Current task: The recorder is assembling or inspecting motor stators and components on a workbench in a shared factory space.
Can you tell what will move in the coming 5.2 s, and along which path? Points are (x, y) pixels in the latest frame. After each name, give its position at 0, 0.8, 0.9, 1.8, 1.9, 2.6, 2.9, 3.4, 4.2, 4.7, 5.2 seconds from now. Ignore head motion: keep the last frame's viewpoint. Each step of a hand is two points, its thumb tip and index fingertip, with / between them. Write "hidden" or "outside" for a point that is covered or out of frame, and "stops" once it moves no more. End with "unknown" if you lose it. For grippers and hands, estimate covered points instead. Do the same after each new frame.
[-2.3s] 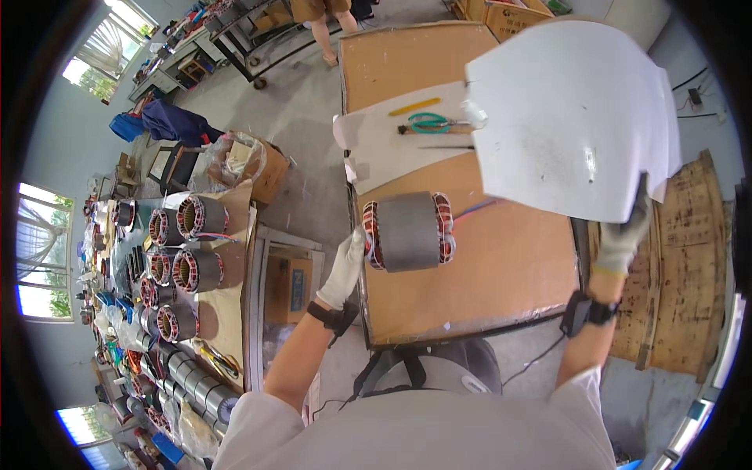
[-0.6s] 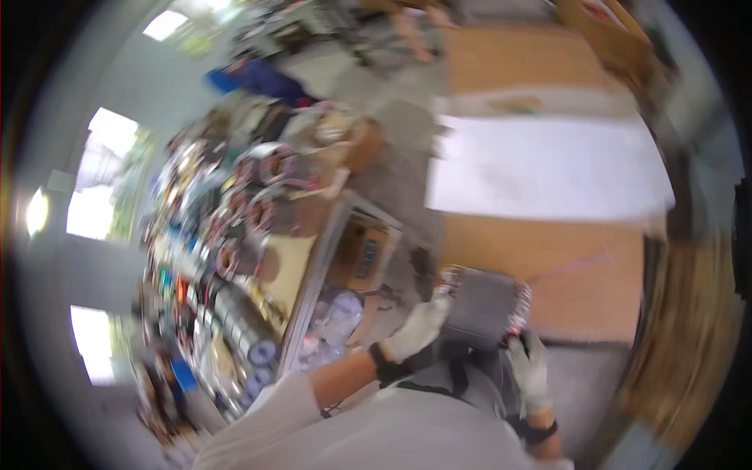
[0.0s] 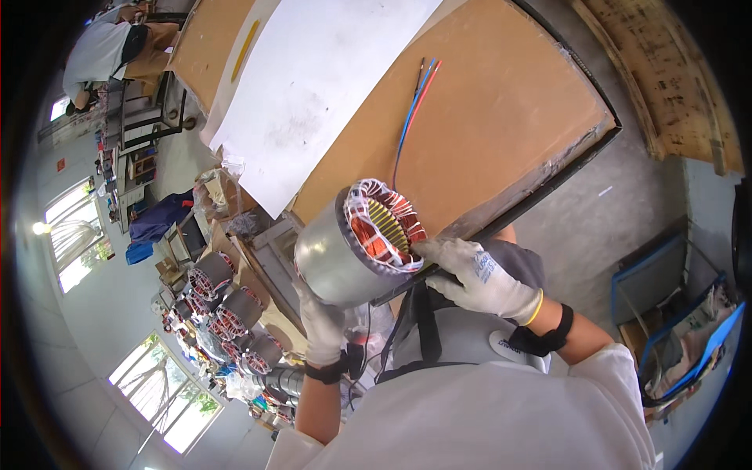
wound motor stator with lead wires: (358, 243) (353, 239) (347, 231) (338, 209) (344, 212) (395, 211) (413, 181) (441, 171) (452, 182) stops
left hand: (294, 283)/(311, 257) (305, 275)/(308, 257) (325, 279)/(291, 256) (269, 230)/(296, 211) (277, 237)/(304, 217) (354, 275)/(376, 254) (448, 240)/(423, 211) (495, 243)/(472, 209) (443, 253)/(390, 214) (422, 286)/(410, 284) (374, 332)/(372, 325)
right hand: (434, 279)/(419, 249) (470, 224)/(469, 212) (471, 208)/(471, 198) (383, 169)/(387, 178) (397, 178)/(399, 167) (439, 215)/(438, 185) (528, 167)/(525, 137) (573, 180)/(568, 162) (546, 120)/(545, 114) (478, 152)/(463, 84) (409, 196)/(376, 149)

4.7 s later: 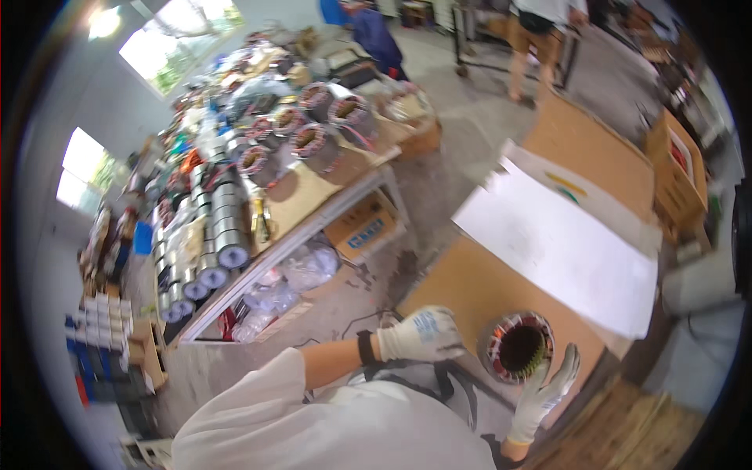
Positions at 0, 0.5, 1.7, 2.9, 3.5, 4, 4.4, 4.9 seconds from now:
round tan shaping plug: hidden (297, 74) (297, 74) (297, 74) (305, 69) (319, 74) (341, 83) (415, 119)
left hand: (458, 353)/(453, 344) (376, 315)/(374, 309) (281, 215)/(280, 216) (375, 103)/(356, 105) (365, 101)/(347, 109) (361, 103)/(342, 109) (367, 97)/(348, 99) (491, 142)/(492, 164)
right hand: (544, 362)/(571, 348) (510, 332)/(536, 311) (327, 60)/(338, 50) (324, 65)/(321, 60) (303, 72)/(297, 60) (286, 130)/(274, 137) (313, 90)/(291, 112) (413, 64)/(373, 102)

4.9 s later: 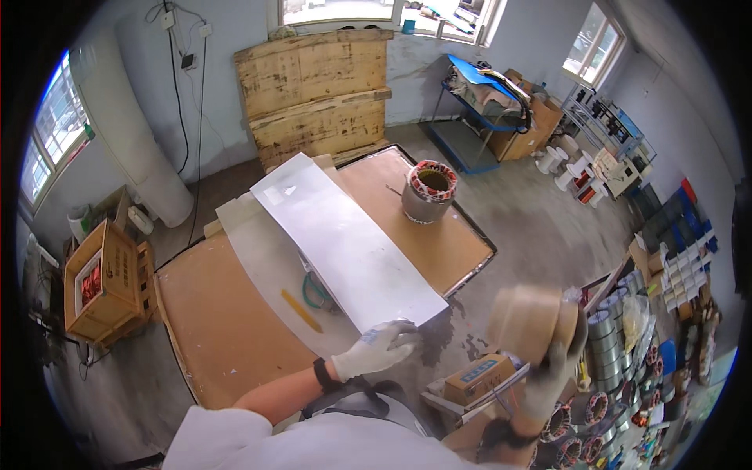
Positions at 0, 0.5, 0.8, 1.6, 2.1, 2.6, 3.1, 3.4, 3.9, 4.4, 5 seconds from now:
round tan shaping plug: (531, 323) (450, 173) (445, 176) (438, 179) (436, 181) (426, 178) (426, 178) (423, 180) (418, 180) (412, 187) (430, 196)
left hand: (412, 351)/(415, 333) (357, 322)/(351, 313) (329, 338)/(321, 334) (318, 318)/(307, 314) (382, 281)/(373, 270) (443, 256)/(416, 259) (502, 233)/(484, 227) (507, 247)/(492, 252) (524, 245)/(512, 250) (462, 198)/(442, 212) (427, 198)/(418, 198)
right hand: (560, 342)/(577, 307) (446, 168)/(459, 148) (436, 173)/(445, 152) (434, 144)/(437, 150) (434, 148)/(435, 156) (444, 150)/(430, 154) (441, 177)/(419, 154) (440, 179)/(412, 162) (432, 181)/(410, 167) (393, 161)/(382, 169) (403, 177)/(402, 194)

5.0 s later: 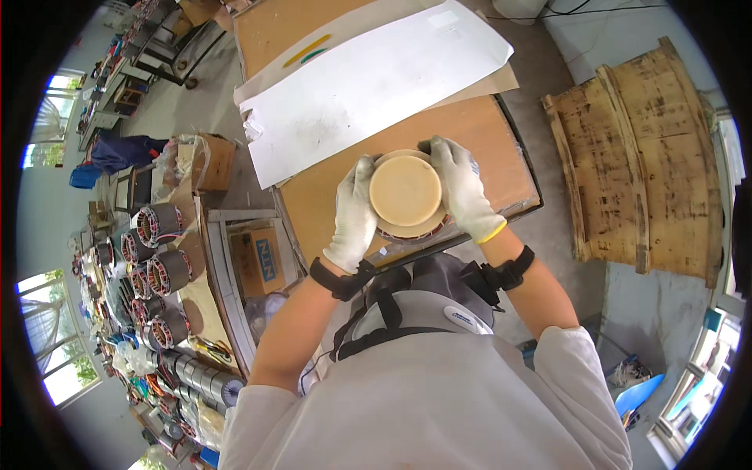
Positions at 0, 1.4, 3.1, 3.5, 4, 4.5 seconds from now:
wound motor stator with lead wires: (408, 217) (408, 217) (408, 217) (408, 217) (408, 190) (413, 194)
round tan shaping plug: (407, 193) (413, 175) (504, 164) (486, 188) (486, 188) (504, 166)
left hand: (364, 155)/(392, 159) (410, 211)/(376, 149) (378, 181)/(364, 172) (392, 206)/(373, 198) (394, 205)/(372, 194) (331, 322)/(336, 315)
right hand: (436, 143)/(421, 151) (407, 212)/(426, 139) (496, 180)/(522, 146) (464, 160)/(466, 131) (419, 158)/(424, 141) (510, 178)/(500, 134)

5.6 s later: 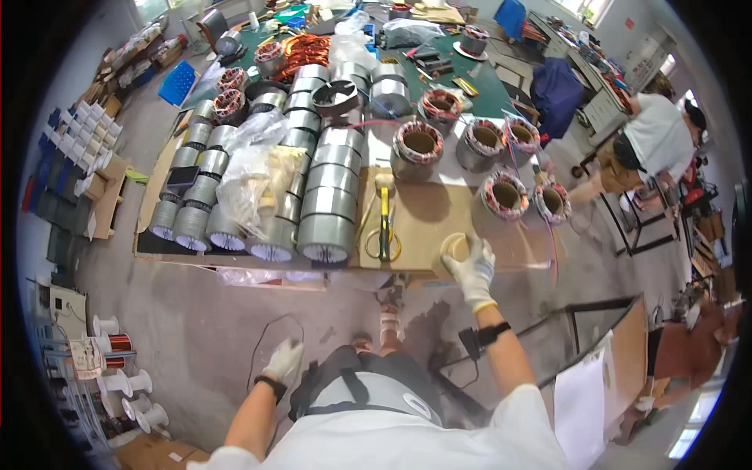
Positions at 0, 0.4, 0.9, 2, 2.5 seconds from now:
round tan shaping plug: (456, 250) (450, 189) (443, 196) stops
yellow-handled mallet: (384, 211) (384, 211) (384, 215) (509, 405) outside
thin wooden stick: (368, 213) (368, 213) (368, 213) (368, 213) (527, 345)
left hand: (303, 347)/(296, 343) (307, 409)/(306, 414) (322, 330)/(318, 330) (367, 221)/(366, 215) (497, 330)/(506, 322)
right hand: (445, 264)/(469, 239) (432, 205)/(442, 181) (382, 255)/(398, 234) (444, 442)/(476, 429) outside

